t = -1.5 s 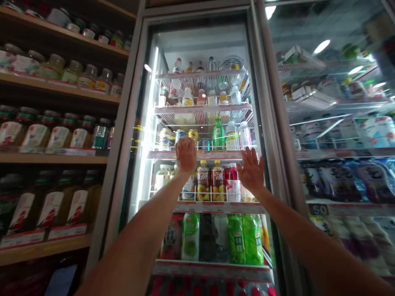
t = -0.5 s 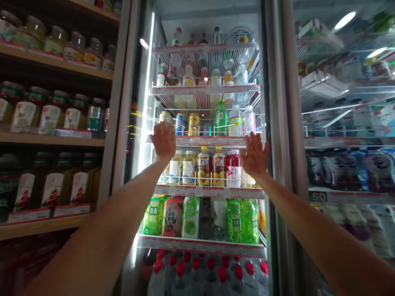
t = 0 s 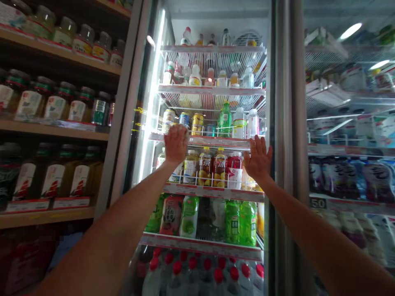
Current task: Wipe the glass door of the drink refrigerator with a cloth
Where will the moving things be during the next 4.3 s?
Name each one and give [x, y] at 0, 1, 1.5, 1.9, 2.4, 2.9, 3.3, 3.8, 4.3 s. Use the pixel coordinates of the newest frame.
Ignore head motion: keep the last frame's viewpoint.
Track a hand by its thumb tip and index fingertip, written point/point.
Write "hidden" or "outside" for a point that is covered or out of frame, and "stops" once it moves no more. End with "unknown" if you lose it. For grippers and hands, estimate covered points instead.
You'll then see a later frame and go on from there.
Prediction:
small pale cloth: [177, 136] [198, 138] [172, 136] [205, 143] [208, 158] [175, 145] [172, 145] [199, 158] [202, 164]
left hand: [187, 139]/[186, 129] [207, 142]/[209, 133] [181, 136]/[180, 126] [213, 149]/[216, 140] [215, 164]/[221, 156] [185, 147]/[185, 139] [185, 147]/[184, 137] [206, 165]/[211, 156] [208, 171]/[213, 160]

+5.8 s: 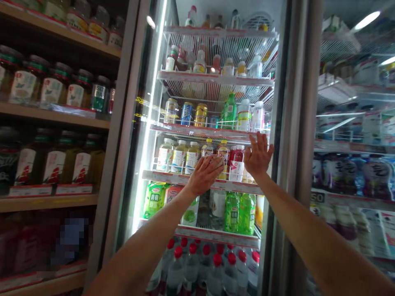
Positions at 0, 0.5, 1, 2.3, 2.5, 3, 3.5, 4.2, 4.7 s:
small pale cloth: [210, 166] [184, 155] [157, 155] [157, 175] [173, 175] [147, 171] [189, 188] [185, 186] [197, 199]
left hand: [216, 175]/[225, 168] [193, 160]/[195, 149] [168, 155]/[166, 145] [170, 175]/[169, 164] [182, 179]/[183, 167] [158, 170]/[153, 160] [193, 197]/[202, 189] [191, 193]/[198, 184] [200, 208]/[211, 201]
right hand: [248, 148]/[250, 136] [247, 148]/[250, 136] [247, 148]/[249, 136] [221, 176]/[220, 160] stops

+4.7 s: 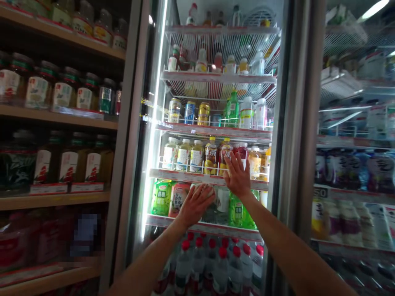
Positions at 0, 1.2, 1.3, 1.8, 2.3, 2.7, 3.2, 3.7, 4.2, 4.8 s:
small pale cloth: [202, 195] [207, 169] [207, 169] [210, 167] [184, 154] [165, 148] [196, 143] [209, 142] [216, 143] [221, 137]
left hand: [205, 203]/[215, 196] [211, 177]/[218, 168] [211, 178]/[218, 170] [214, 175]/[222, 167] [193, 157]/[194, 146] [176, 147]/[173, 138] [202, 149]/[206, 139] [214, 150]/[220, 142] [221, 148]/[226, 139] [228, 144]/[233, 135]

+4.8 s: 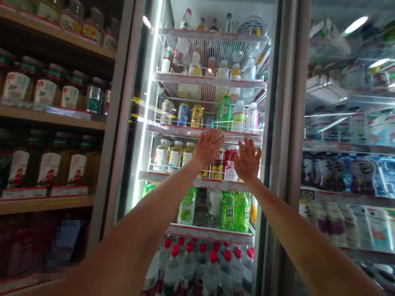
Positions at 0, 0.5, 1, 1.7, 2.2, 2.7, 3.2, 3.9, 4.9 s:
small pale cloth: [213, 140] [192, 133] [181, 131] [207, 147] [192, 146] [189, 150] [186, 150] [168, 145] [208, 164]
left hand: [219, 147]/[225, 138] [200, 137]/[200, 126] [191, 130]/[190, 120] [214, 154]/[219, 143] [199, 151]/[201, 139] [200, 154]/[200, 143] [195, 153]/[195, 143] [178, 145]/[177, 136] [213, 174]/[221, 166]

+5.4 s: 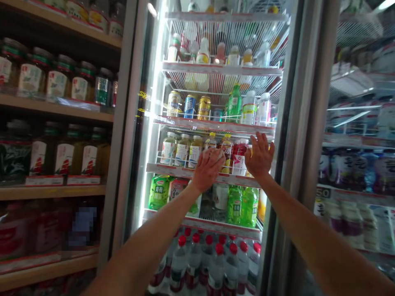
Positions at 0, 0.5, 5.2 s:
small pale cloth: [213, 160] [184, 149] [171, 150]
left hand: [218, 167]/[224, 157] [194, 152]/[192, 141] [184, 156]/[184, 143]
right hand: [248, 149]/[249, 136] [248, 149]/[250, 136] [261, 170]/[259, 153]

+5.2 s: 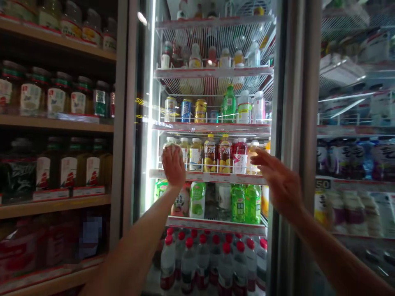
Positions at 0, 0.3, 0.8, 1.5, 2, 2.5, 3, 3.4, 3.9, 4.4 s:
small pale cloth: [172, 155] [210, 170] [201, 172] [165, 173] [163, 180] [193, 188] [194, 189] [171, 183] [168, 179] [214, 163]
left hand: [185, 160]/[184, 147] [212, 178]/[220, 169] [205, 180]/[212, 171] [174, 176]/[172, 165] [170, 183]/[168, 172] [196, 195]/[204, 187] [199, 196]/[205, 187] [180, 188]/[179, 176] [178, 183]/[175, 171] [212, 172]/[208, 155]
right hand: [260, 167]/[257, 151] [230, 171]/[227, 159] [230, 172]/[228, 158] [231, 173]/[230, 159] [231, 174]/[230, 160] [231, 173]/[228, 159] [232, 172]/[229, 159] [232, 172]/[229, 159] [233, 172]/[229, 158] [213, 184]/[208, 170]

